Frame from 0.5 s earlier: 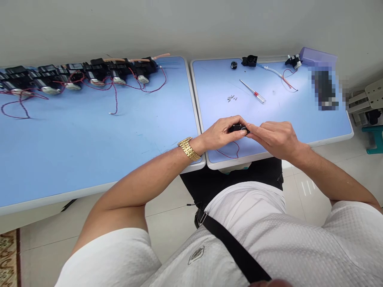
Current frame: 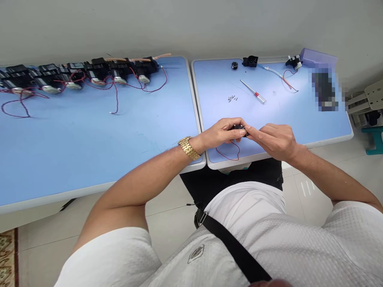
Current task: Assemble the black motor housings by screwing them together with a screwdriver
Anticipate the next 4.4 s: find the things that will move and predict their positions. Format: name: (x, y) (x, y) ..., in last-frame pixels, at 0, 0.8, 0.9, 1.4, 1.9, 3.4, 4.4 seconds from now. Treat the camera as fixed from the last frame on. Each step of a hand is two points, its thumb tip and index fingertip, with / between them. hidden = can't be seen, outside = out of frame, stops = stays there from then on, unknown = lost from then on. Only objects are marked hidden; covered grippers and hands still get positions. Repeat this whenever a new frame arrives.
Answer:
left hand: (251, 135)/(246, 135) (249, 127)/(244, 135) (248, 126)/(243, 135) (246, 124)/(240, 133) (244, 127)/(240, 136) (242, 121)/(242, 130) (247, 128)/(245, 127)
right hand: (250, 134)/(241, 128) (259, 135)/(241, 130) (260, 136)/(240, 130) (257, 137)/(243, 129) (262, 135)/(245, 130) (260, 134)/(242, 123) (259, 130)/(243, 123)

